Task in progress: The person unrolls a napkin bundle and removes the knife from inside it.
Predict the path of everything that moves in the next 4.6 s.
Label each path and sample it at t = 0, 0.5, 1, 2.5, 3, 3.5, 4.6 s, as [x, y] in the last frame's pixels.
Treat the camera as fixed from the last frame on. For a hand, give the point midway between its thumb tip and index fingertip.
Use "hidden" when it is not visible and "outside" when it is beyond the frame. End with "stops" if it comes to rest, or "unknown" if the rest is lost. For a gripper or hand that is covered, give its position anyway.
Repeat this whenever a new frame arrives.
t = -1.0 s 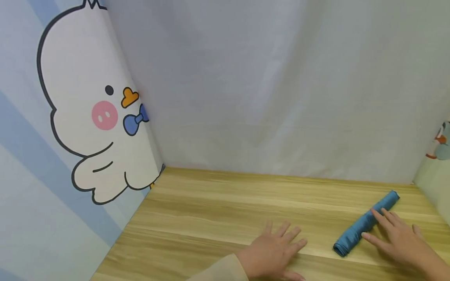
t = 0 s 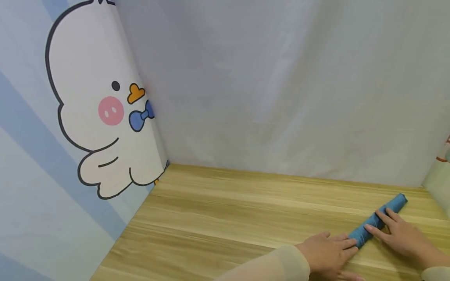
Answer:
rolled blue napkin bundle: [374, 222] [373, 226] [370, 226] [336, 229] [321, 226] [313, 224] [302, 224]
left hand: [350, 257] [351, 260] [346, 260] [315, 269] [303, 268] [298, 269] [290, 274]
right hand: [361, 213] [362, 215] [358, 215] [325, 219] [311, 216] [302, 215] [292, 213]

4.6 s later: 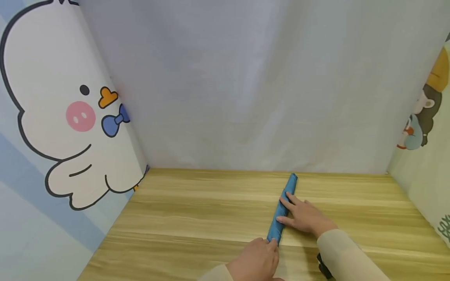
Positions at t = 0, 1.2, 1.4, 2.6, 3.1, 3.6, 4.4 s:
rolled blue napkin bundle: [282, 212] [277, 214] [276, 215] [277, 215] [273, 218] [266, 223] [256, 227]
left hand: [273, 260] [265, 229] [261, 210] unknown
right hand: [273, 203] [271, 203] [271, 205] [270, 212] [267, 215] [260, 220] unknown

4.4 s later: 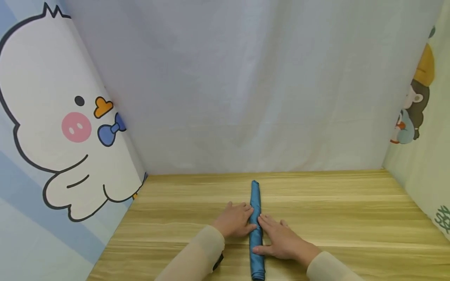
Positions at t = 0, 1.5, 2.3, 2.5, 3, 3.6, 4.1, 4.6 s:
left hand: [251, 212] [249, 213] [252, 238] [254, 242] stops

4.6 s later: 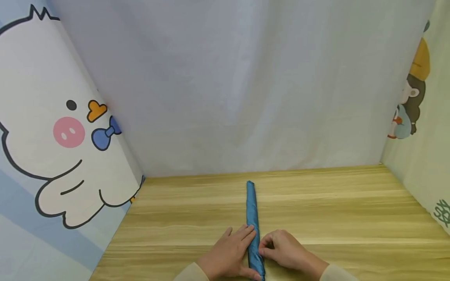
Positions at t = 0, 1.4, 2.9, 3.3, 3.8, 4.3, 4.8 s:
left hand: [255, 245] [254, 245] [242, 253] [245, 257] [245, 257] [243, 258] [239, 256]
right hand: [254, 245] [259, 252] [243, 251] [244, 248] [246, 231] [245, 225] [245, 226]

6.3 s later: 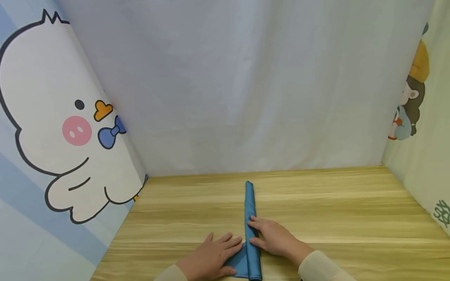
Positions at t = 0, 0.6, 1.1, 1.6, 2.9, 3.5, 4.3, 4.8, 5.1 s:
rolled blue napkin bundle: [251, 230] [237, 233] [230, 233] [227, 234] [230, 233] hidden hidden [235, 231] [235, 232]
left hand: [238, 250] [225, 253] [219, 254] unknown
right hand: [244, 225] [232, 228] [225, 229] [217, 234] [218, 244] unknown

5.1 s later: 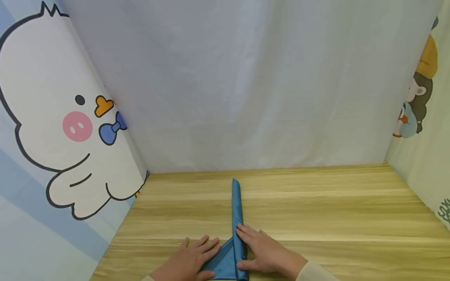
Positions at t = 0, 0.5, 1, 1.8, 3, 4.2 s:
right hand: [232, 240] [231, 239] [222, 241] [225, 241] [232, 238] [244, 238]

